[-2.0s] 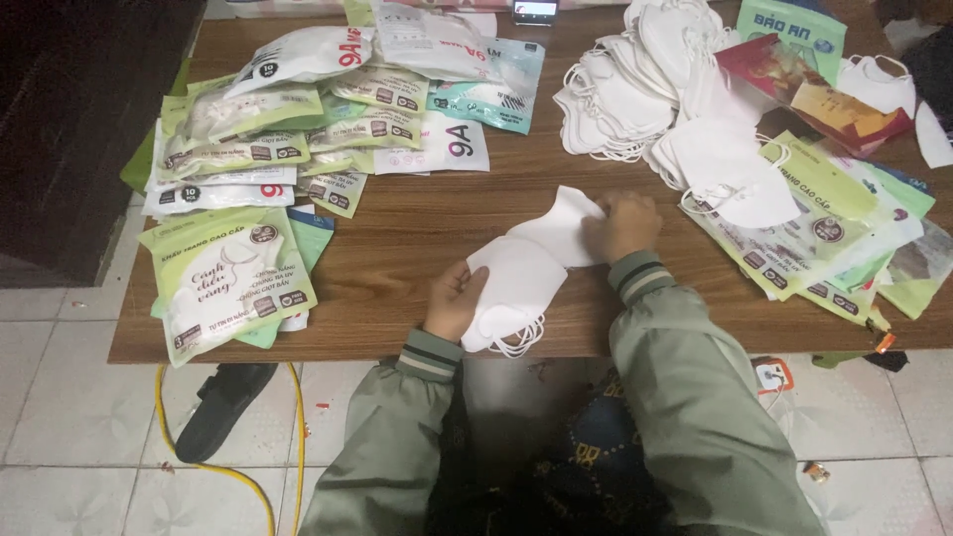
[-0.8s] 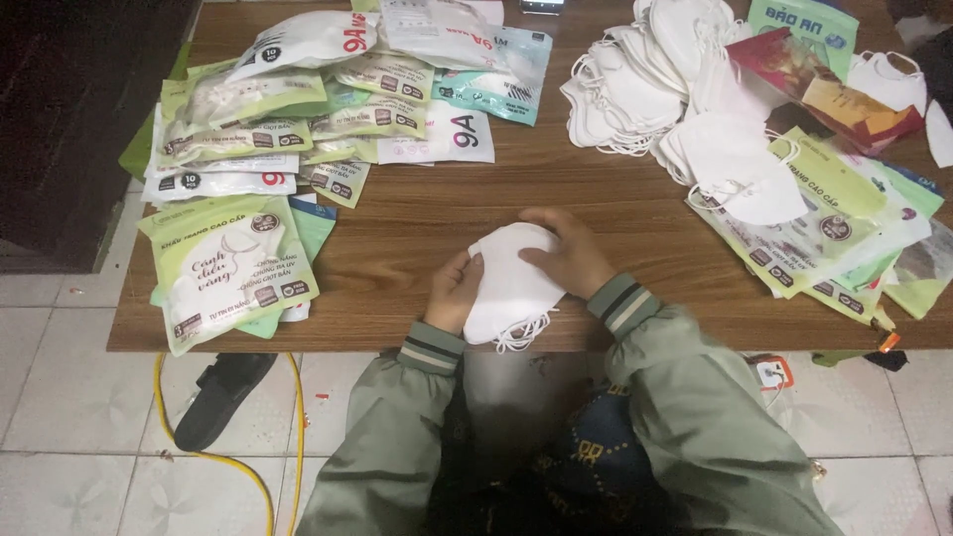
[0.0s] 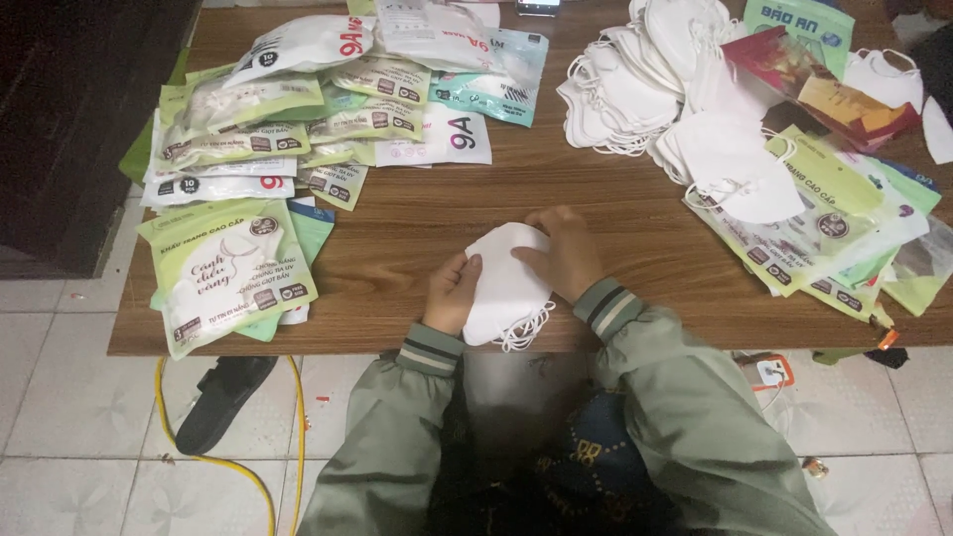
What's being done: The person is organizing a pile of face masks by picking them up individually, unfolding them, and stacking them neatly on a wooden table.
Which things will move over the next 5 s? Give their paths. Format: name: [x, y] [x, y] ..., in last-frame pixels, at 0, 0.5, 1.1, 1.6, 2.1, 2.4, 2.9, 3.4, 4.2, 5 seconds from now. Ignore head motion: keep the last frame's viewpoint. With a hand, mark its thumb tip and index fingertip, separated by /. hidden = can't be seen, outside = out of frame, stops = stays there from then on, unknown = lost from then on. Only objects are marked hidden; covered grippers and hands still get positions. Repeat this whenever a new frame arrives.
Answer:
stack of white face masks: [508, 284] [506, 284] [493, 276] [505, 282] [510, 283] [513, 284] [515, 279] [512, 279] [509, 284] [498, 238]
white face mask: [509, 278] [507, 278] [573, 247] [508, 276] hidden hidden hidden hidden hidden hidden
bunch of white face masks: [615, 92] [615, 92] [615, 92] [615, 92] [615, 92] [627, 71] [643, 38] [589, 178] [578, 189] [578, 176]
left hand: [471, 255]/[485, 255] [469, 254]/[483, 256] [459, 252]/[473, 250] [481, 256]/[476, 245] [491, 263]/[503, 252] [494, 265]/[506, 252] [494, 263]/[505, 250] [493, 264]/[501, 251] [499, 262]/[500, 252] [489, 213]/[487, 210]
right hand: [521, 250]/[529, 223] [522, 248]/[535, 240] [593, 201]/[599, 195] [510, 241]/[530, 212] [567, 174]/[571, 158] [621, 120]/[626, 95] [647, 101]/[656, 62] [622, 221]/[603, 188] [607, 195]/[635, 160] [638, 150]/[643, 138]

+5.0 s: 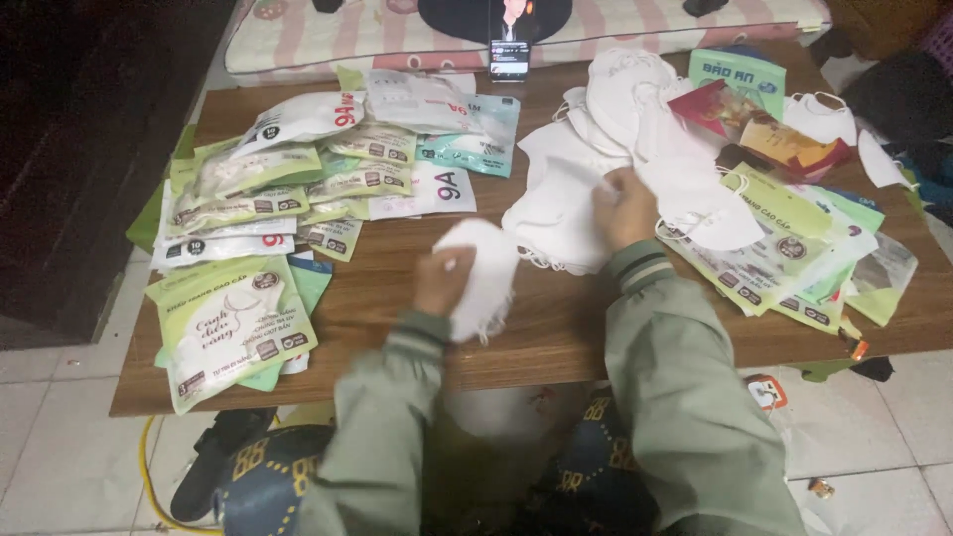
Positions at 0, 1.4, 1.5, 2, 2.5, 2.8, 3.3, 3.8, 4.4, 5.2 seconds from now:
stack of white face masks: [479, 277] [465, 268] [464, 265] [465, 257] [463, 255] [460, 254] [453, 251] [462, 264] stops
white face mask: [566, 220] [480, 261] [467, 261] [467, 255] [464, 252] [461, 251] hidden hidden hidden hidden
white face mask: hidden hidden hidden [554, 224] [554, 223] [554, 227] [514, 270] [483, 272] [465, 253] [464, 260]
left hand: [470, 254]/[468, 251] [457, 238]/[460, 241] [453, 239]/[456, 241] [451, 230]/[454, 232] [447, 228]/[452, 230] [445, 223]/[449, 227] [450, 225]/[455, 228] [464, 238]/[473, 242] [456, 233]/[456, 231] [456, 238]/[453, 237]
right hand: [601, 192]/[604, 182] [516, 241]/[517, 233] [531, 233]/[531, 221] [571, 228]/[587, 197] [572, 230]/[594, 192] [586, 209]/[589, 201] [537, 221]/[532, 211] [504, 237]/[500, 230] [575, 224]/[587, 202] [574, 230]/[589, 207]

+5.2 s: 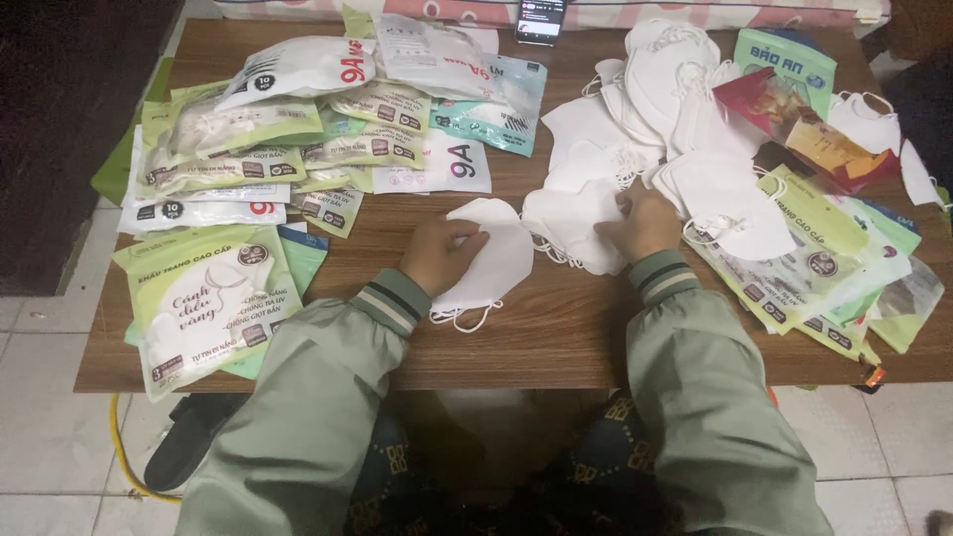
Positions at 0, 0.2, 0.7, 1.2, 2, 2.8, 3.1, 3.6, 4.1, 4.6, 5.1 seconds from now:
white face mask: [581, 222] [581, 222] [580, 224] [587, 218] [508, 264] [493, 260] [495, 260] [497, 260] [498, 261] hidden hidden
white face mask: hidden hidden hidden hidden hidden [577, 223] [577, 222] [577, 222] [579, 228] [580, 244] [514, 283]
left hand: [482, 231]/[476, 227] [481, 234]/[477, 230] [484, 236]/[479, 231] [485, 234]/[478, 230] [493, 233]/[493, 232] [489, 238]/[483, 233] [489, 240]/[484, 236] [492, 239]/[485, 236] [491, 241]/[484, 237] [477, 233]/[468, 228] [499, 246]/[495, 243]
right hand: [603, 226]/[621, 202] [605, 226]/[622, 205] [604, 219]/[624, 208] [607, 203]/[625, 177] [537, 242]/[527, 236] [598, 227]/[618, 197] [597, 228]/[617, 197] [602, 226]/[621, 200] [608, 217]/[616, 202] [614, 208]/[613, 196] [538, 250]/[531, 243]

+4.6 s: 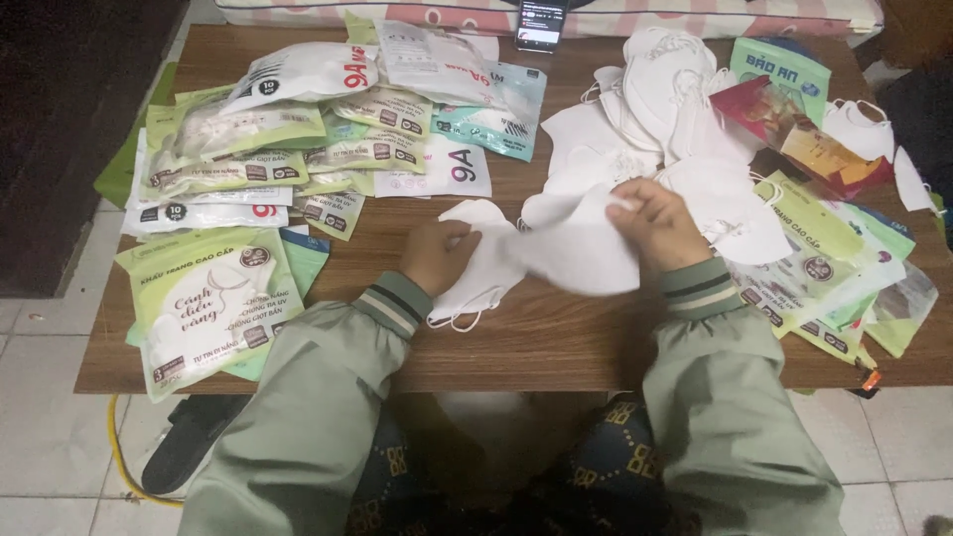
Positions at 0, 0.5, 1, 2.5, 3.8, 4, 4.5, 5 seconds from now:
stack of white face masks: [479, 261] [487, 275] [496, 271] [499, 277] [481, 263] [490, 270] [492, 272] [502, 271]
white face mask: [578, 246] [512, 284] [499, 269] [500, 276] hidden hidden hidden hidden
white face mask: hidden hidden hidden [580, 225] [533, 272] [515, 276] [510, 278] [503, 270]
left hand: [475, 235]/[467, 230] [497, 248]/[493, 245] [493, 246]/[486, 241] [498, 253]/[488, 249] [491, 238]/[480, 234] [502, 240]/[494, 237] [500, 240]/[499, 243] [496, 245]/[494, 245]
right hand: [612, 210]/[611, 198] [537, 252]/[529, 244] [552, 234]/[552, 226] [601, 231]/[630, 201] [560, 236]/[556, 225] [540, 243]/[536, 236] [532, 251]/[528, 246] [601, 223]/[615, 201]

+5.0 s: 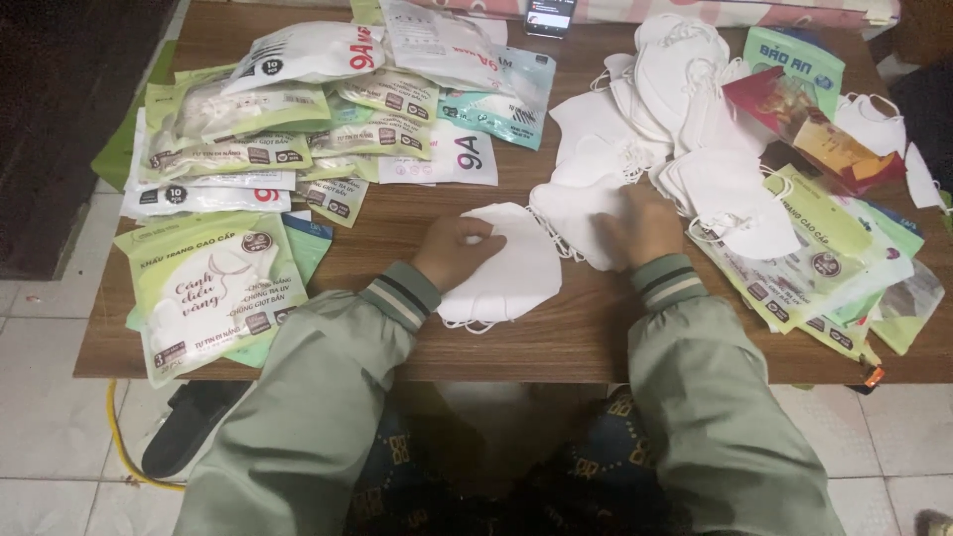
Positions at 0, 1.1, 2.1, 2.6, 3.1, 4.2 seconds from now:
white face mask: [584, 217] [585, 218] [556, 239] [519, 270] [514, 265] [497, 256]
right hand: [605, 218]/[619, 195] [605, 228]/[635, 194] [589, 223]/[590, 205] [543, 260]/[541, 252] [519, 261]/[540, 212] [608, 226]/[637, 194]

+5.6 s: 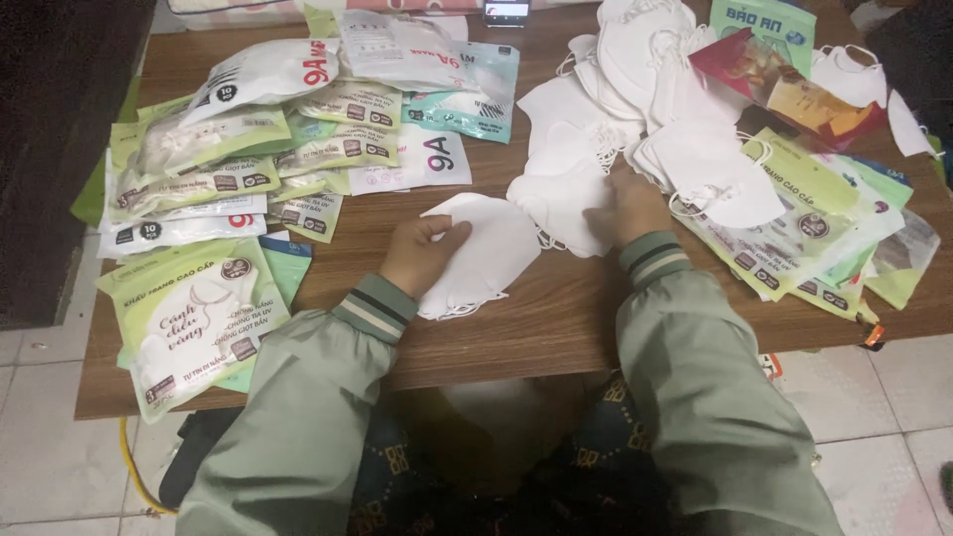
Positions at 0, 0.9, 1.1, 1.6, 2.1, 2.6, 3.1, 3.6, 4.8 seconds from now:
white face mask: [566, 205] [570, 167] [534, 242] [498, 270] [485, 261] [492, 262] [477, 268] hidden hidden
white face mask: hidden hidden hidden [571, 197] [571, 197] [571, 197] [616, 171] [503, 256] [481, 260]
left hand: [462, 225]/[463, 226] [451, 219]/[456, 221] [453, 219]/[455, 220] [471, 234]/[479, 242] [471, 231]/[473, 235] [477, 236]/[465, 233] [455, 239]/[453, 238] [458, 228]/[457, 227] [463, 234]/[466, 234]
right hand: [589, 209]/[607, 181] [603, 166]/[606, 152] [564, 217]/[557, 197] [522, 248]/[516, 242] [539, 222]/[542, 209] [583, 218]/[610, 181] [589, 189]/[591, 170] [517, 244]/[520, 227] [578, 210]/[607, 171]

